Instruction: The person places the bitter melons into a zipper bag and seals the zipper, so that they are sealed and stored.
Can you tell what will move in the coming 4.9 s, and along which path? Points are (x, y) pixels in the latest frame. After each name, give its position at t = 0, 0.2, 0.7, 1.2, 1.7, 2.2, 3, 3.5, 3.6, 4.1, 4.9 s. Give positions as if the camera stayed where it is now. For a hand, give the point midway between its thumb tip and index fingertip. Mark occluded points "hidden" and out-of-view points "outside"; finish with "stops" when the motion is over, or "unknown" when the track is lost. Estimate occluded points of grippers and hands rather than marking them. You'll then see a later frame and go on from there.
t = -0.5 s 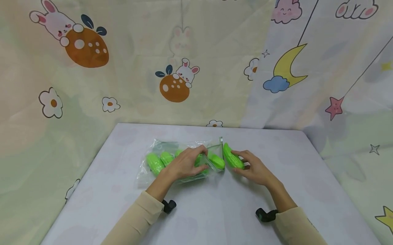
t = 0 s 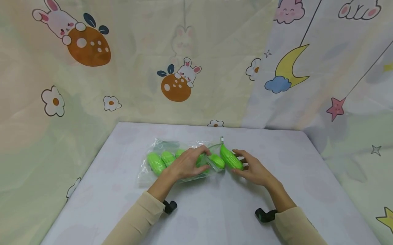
green bitter melon: (231, 158) (229, 158) (227, 158) (225, 159) (222, 158) (217, 154) (215, 153) (215, 153) (215, 153) (217, 156) (217, 156)
left hand: (211, 162) (213, 162) (214, 162) (215, 164) (216, 166) (218, 167) (218, 166) (219, 166) (219, 166) (222, 154) (222, 143)
right hand: (234, 162) (233, 162) (229, 162) (228, 162) (227, 160) (226, 159) (226, 159) (231, 171) (232, 173) (229, 184) (230, 188)

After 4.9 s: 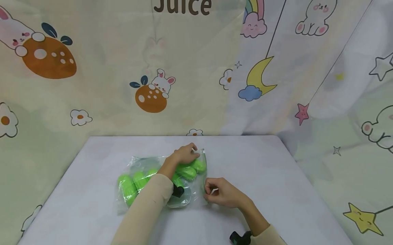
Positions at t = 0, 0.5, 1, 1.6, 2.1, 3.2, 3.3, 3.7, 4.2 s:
green bitter melon: (196, 165) (187, 160) (179, 162) (184, 166) (188, 172) (188, 171) (188, 171) (186, 168) (183, 160)
clear plastic zipper bag with bitter melons: (163, 181) (164, 183) (168, 192) (172, 195) (173, 200) (174, 198) (174, 198) (172, 196) (171, 191)
left hand: (200, 152) (188, 147) (177, 148) (181, 152) (187, 158) (180, 152) (179, 152) (174, 148) (170, 142)
right hand: (209, 197) (212, 194) (222, 188) (210, 169) (196, 154) (198, 163) (199, 165) (210, 174) (227, 176)

